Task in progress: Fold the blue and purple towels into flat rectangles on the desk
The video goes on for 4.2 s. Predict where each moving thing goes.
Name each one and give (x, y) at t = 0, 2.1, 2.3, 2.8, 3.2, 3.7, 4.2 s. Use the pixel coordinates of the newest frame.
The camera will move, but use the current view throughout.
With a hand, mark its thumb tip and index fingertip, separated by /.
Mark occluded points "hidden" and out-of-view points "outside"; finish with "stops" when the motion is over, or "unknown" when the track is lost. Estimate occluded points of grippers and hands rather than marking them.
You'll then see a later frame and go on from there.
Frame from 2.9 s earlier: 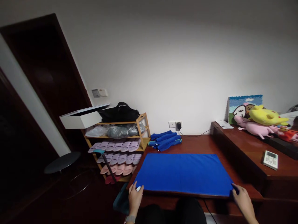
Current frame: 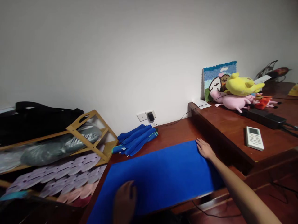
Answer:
blue towel with white tag: (158, 177) (155, 180) (136, 193) (123, 194) (125, 196) (117, 214) outside
right hand: (197, 145)/(195, 140) (171, 143)/(172, 140) (140, 148)/(143, 146) (107, 171)/(107, 172) (107, 173)/(108, 173) (89, 184)/(95, 178) (128, 183)/(134, 165)

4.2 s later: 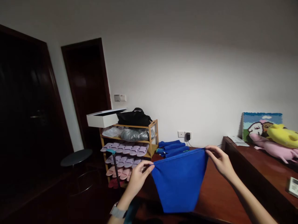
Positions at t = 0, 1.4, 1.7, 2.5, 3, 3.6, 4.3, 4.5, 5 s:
blue towel with white tag: (180, 179) (202, 195) (201, 195) (200, 184) (196, 193) (188, 187) stops
left hand: (153, 167)/(152, 167) (168, 160)/(168, 156) (167, 161)/(166, 159) (173, 162)/(173, 163) (178, 168)/(179, 169) (162, 182)/(162, 182) (163, 195)/(165, 193) (163, 195)/(165, 194) (162, 197)/(164, 196)
right hand: (206, 152)/(204, 149) (243, 177)/(239, 173) (243, 180)/(237, 177) (234, 182)/(231, 179) (211, 171)/(209, 173) (181, 165)/(178, 163) (205, 184)/(205, 177) (208, 204)/(209, 192) (207, 186)/(207, 179)

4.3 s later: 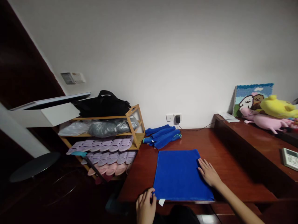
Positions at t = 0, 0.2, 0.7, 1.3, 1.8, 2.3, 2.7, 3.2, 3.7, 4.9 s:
left hand: (153, 194)/(155, 190) (153, 195)/(156, 191) (153, 196)/(155, 193) (159, 178)/(161, 176) (192, 158)/(190, 152) (167, 155)/(165, 150) (170, 153)/(169, 147) (186, 157)/(185, 151) (167, 157)/(165, 151) (179, 167)/(175, 159)
right hand: (198, 169)/(198, 160) (203, 188)/(202, 175) (201, 170)/(200, 162) (194, 155)/(195, 150) (194, 157)/(195, 151) (194, 157)/(195, 150) (194, 155)/(194, 149) (194, 156)/(195, 150) (194, 156)/(195, 150) (196, 161)/(196, 154)

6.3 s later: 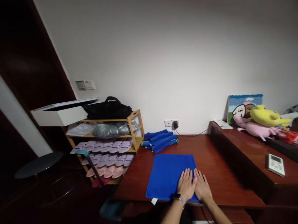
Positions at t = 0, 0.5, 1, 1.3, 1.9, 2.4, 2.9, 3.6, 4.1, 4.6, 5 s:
left hand: (195, 179)/(194, 169) (159, 180)/(154, 171) (159, 180)/(154, 172) (157, 178)/(154, 170) (184, 195)/(180, 181) (157, 197)/(155, 183) (159, 194)/(156, 180) (169, 194)/(165, 180) (160, 194)/(155, 181) (159, 195)/(154, 182) (187, 178)/(185, 167)
right hand: (194, 181)/(193, 171) (193, 179)/(194, 170) (194, 189)/(196, 179) (194, 188)/(195, 178) (195, 189)/(195, 178) (194, 191)/(196, 179) (194, 195)/(196, 183) (195, 196)/(197, 184) (195, 191)/(197, 181) (191, 179)/(194, 170) (191, 178)/(194, 170)

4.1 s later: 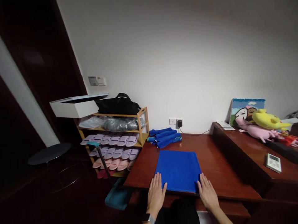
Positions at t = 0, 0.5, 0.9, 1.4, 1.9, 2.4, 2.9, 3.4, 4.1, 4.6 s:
left hand: (165, 183)/(161, 172) (164, 183)/(159, 172) (190, 170)/(188, 161) (169, 165)/(164, 159) unknown
right hand: (196, 182)/(198, 174) (193, 172)/(195, 165) (193, 171)/(196, 164) (193, 171)/(196, 164) (192, 166)/(195, 161) (191, 163)/(194, 158) (192, 167)/(192, 160) (191, 165)/(194, 159) (188, 156)/(191, 152) (189, 156)/(191, 151)

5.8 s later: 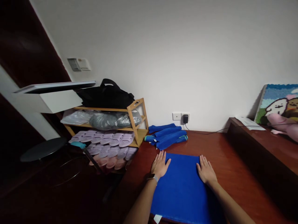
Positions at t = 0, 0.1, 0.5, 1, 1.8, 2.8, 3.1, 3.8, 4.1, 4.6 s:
blue towel with white tag: (183, 185) (183, 185) (183, 185) (183, 185) (181, 186) (212, 152) (213, 146) stops
crumpled blue towel: (171, 139) (171, 139) (171, 139) (171, 139) (171, 139) (171, 139) (171, 139) (171, 139) (171, 141) (172, 132)
left hand: (170, 159)/(166, 152) (170, 159)/(165, 152) (197, 165)/(195, 156) (159, 164)/(157, 155) (144, 166)/(145, 160) (144, 164)/(145, 158) (144, 164)/(145, 158) stops
right hand: (198, 164)/(201, 156) (197, 164)/(201, 156) (198, 165)/(201, 157) (198, 164)/(201, 157) (179, 189)/(182, 178) (211, 159)/(211, 152) (212, 151)/(213, 146) (166, 155)/(165, 152) (160, 151)/(160, 152) (183, 109)/(186, 109)

